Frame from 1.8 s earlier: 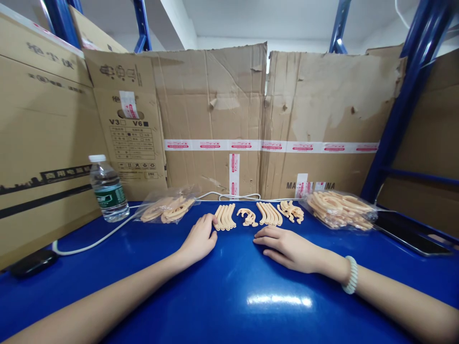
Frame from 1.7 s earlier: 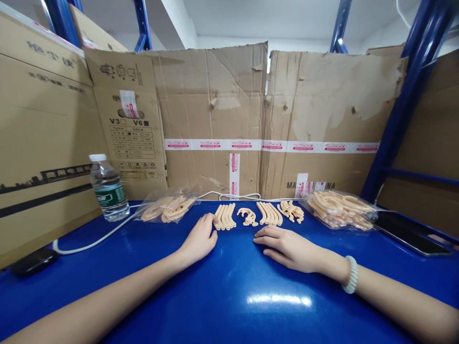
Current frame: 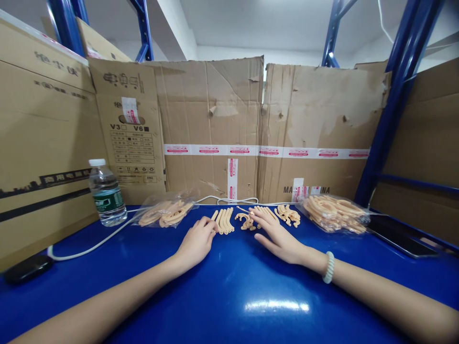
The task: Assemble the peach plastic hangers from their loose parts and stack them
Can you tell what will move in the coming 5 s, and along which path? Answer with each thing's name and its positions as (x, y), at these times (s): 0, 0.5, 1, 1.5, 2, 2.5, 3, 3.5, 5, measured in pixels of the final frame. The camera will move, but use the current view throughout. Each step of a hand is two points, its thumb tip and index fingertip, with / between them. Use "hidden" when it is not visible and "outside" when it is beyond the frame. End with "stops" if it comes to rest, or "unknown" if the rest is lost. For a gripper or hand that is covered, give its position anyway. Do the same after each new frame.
peach plastic hanger arm: (214, 218) (227, 209) (241, 230) (233, 234) (231, 230) (220, 244) (226, 255) (227, 254) (228, 241)
peach plastic hanger hook: (245, 212) (258, 207) (257, 216) (262, 219) (273, 219) (268, 226) (260, 231) (260, 232) (257, 233)
left hand: (211, 232)/(218, 233) (226, 226)/(232, 225) (231, 232)/(233, 228) (224, 228)/(227, 226) (235, 250)/(237, 231) (245, 257)/(238, 254) (247, 262)/(250, 263) (248, 264)/(252, 263) (254, 260)/(245, 243)
right hand: (256, 235)/(247, 215) (282, 207)/(273, 200) (283, 213)/(274, 209) (282, 213)/(277, 216) (271, 224)/(275, 212) (260, 245)/(264, 243) (254, 251)/(254, 251) (252, 251)/(256, 249) (251, 253)/(251, 251)

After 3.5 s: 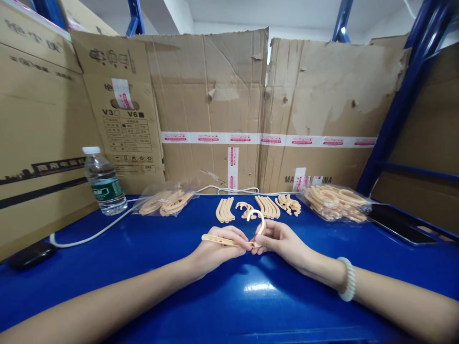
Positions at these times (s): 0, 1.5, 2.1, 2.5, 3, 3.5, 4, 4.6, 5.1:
peach plastic hanger arm: (228, 242) (229, 229) (223, 224) (222, 224) (221, 224) (221, 225) (224, 228) stops
peach plastic hanger hook: (261, 220) (258, 221) (243, 215) (246, 214) (246, 215) (245, 217) (243, 226) (242, 226) (246, 224)
peach plastic hanger arm: (276, 207) (276, 207) (273, 205) (270, 206) (255, 202) (267, 203) (265, 221) (265, 222) (264, 225)
left hand: (249, 251)/(253, 250) (254, 247)/(245, 231) (250, 237)/(242, 232) (247, 236)/(242, 232) (249, 240)/(242, 234) (249, 245)/(243, 237) (250, 251)/(247, 243) stops
right hand: (253, 238)/(257, 237) (252, 241)/(252, 238) (265, 222)/(256, 215) (264, 216)/(260, 220) (272, 207)/(265, 209) (262, 224)/(264, 219) (254, 241)/(251, 231) (253, 244)/(251, 234) (251, 251)/(251, 241)

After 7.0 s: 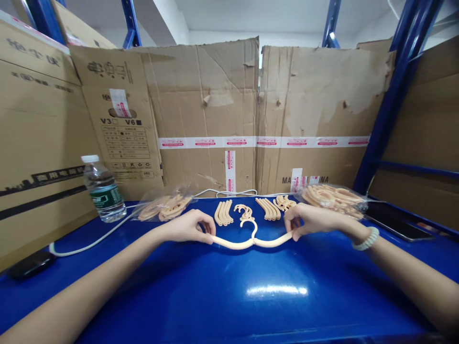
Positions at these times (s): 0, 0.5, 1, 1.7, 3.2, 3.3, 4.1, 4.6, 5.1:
peach plastic hanger arm: (231, 245) (230, 240) (229, 232) stops
peach plastic hanger hook: (253, 225) (251, 223) (249, 217) stops
peach plastic hanger arm: (273, 244) (272, 238) (270, 231) (269, 229) (271, 230) (271, 229) (270, 229) stops
left hand: (214, 243)/(215, 240) (216, 237)/(216, 237) (215, 229)/(217, 230) (213, 227)/(216, 228) (214, 223)/(214, 228) (213, 223)/(214, 228) (212, 221)/(216, 225) (204, 219)/(215, 218) (207, 217)/(220, 218)
right hand: (291, 242)/(290, 238) (292, 237)/(289, 237) (288, 231)/(288, 231) (286, 231)/(287, 229) (285, 230)/(290, 229) (285, 231)/(290, 229) (288, 230)/(293, 228) (299, 229)/(299, 229) (294, 223)/(302, 223)

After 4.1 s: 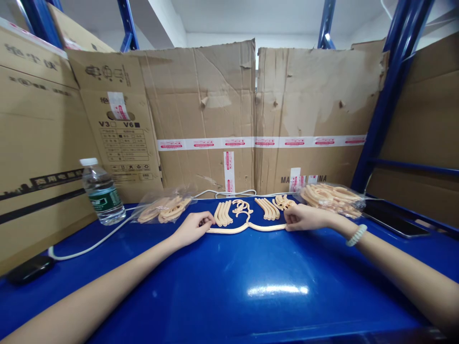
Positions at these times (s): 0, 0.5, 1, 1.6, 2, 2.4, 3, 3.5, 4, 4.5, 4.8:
peach plastic hanger arm: (217, 214) (217, 214) (217, 214) (216, 213) (214, 212) (212, 211) (211, 198) (228, 227) (219, 234) (221, 239) (222, 240)
peach plastic hanger hook: (243, 204) (243, 204) (243, 204) (243, 204) (239, 205) (242, 200) (254, 214) (250, 222) (257, 212) (252, 218) (253, 218)
left hand: (212, 221)/(215, 225) (203, 220)/(215, 219) (206, 218)/(220, 218) (209, 220)/(220, 221) (211, 222)/(218, 224) (212, 222)/(217, 225) (212, 208)/(216, 210) (240, 244)/(231, 213) (242, 242)/(225, 244) (240, 242)/(226, 251) (240, 244)/(226, 253)
right hand: (287, 229)/(292, 227) (298, 228)/(298, 228) (293, 222)/(301, 222) (263, 207)/(259, 207) (238, 211)/(236, 210) (240, 199)/(240, 200) (256, 212)/(255, 210) (249, 225)/(251, 226) (247, 232)/(249, 232) (246, 238)/(250, 238) (246, 241)/(251, 239)

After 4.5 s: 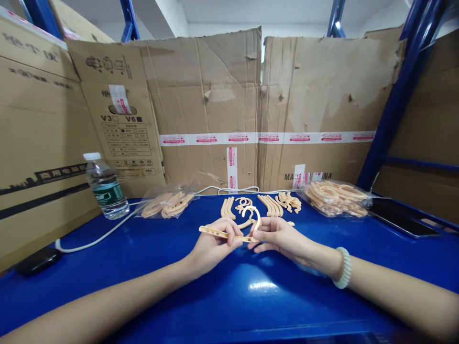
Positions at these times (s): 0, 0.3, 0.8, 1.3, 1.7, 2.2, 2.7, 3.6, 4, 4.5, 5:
peach plastic hanger arm: (225, 235) (226, 236) (225, 235) (227, 229) (227, 228) (222, 226) (222, 226) (221, 226) (220, 227) (219, 233) (222, 231)
peach plastic hanger hook: (257, 215) (258, 216) (261, 216) (260, 218) (255, 222) (246, 215) (245, 215) (243, 217) (240, 221) (232, 234) (236, 233)
peach plastic hanger arm: (279, 206) (279, 206) (279, 206) (279, 206) (279, 206) (279, 206) (274, 203) (258, 202) (252, 208) (258, 217) (260, 225)
left hand: (243, 239)/(230, 247) (244, 241)/(230, 249) (248, 244)/(232, 248) (244, 241)/(234, 223) (254, 251)/(238, 235) (249, 243)/(245, 234) (250, 242)/(245, 236) (249, 246)/(244, 239) (251, 246)/(245, 241) (250, 252)/(245, 244) (249, 255)/(245, 246)
right hand: (250, 235)/(253, 235) (250, 238)/(255, 236) (248, 238)/(255, 236) (247, 241)/(255, 240) (246, 244)/(249, 243) (266, 202)/(281, 212) (269, 214)/(266, 216) (269, 201)/(268, 205) (258, 226)/(254, 204) (251, 246)/(249, 238) (250, 252)/(249, 244)

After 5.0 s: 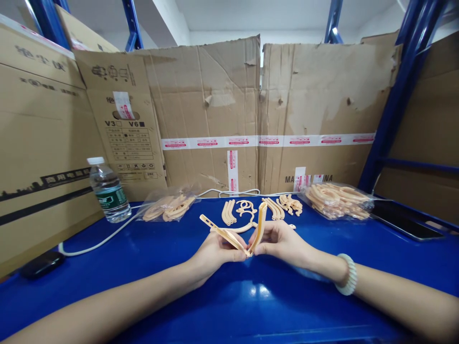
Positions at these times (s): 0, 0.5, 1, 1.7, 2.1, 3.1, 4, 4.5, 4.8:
peach plastic hanger arm: (223, 234) (223, 231) (215, 221) (235, 233) stops
peach plastic hanger hook: (237, 236) (240, 230) (243, 203) (263, 211) (258, 210) (257, 216) stops
peach plastic hanger arm: (260, 228) (261, 227) (272, 212) (276, 234) stops
left hand: (250, 259)/(246, 249) (249, 253)/(242, 246) (239, 228)/(233, 223) (220, 227)/(218, 225) (215, 232)/(213, 232) (216, 233)/(220, 232) (216, 234)/(219, 232) (217, 235)/(222, 233) (220, 232)/(225, 231)
right hand: (251, 256)/(250, 247) (249, 257)/(252, 245) (256, 223)/(261, 221) (289, 228)/(289, 228) (285, 233)/(285, 231) (285, 210)/(288, 211) (294, 217)/(290, 221) (290, 235)/(288, 230) (292, 235)/(292, 233)

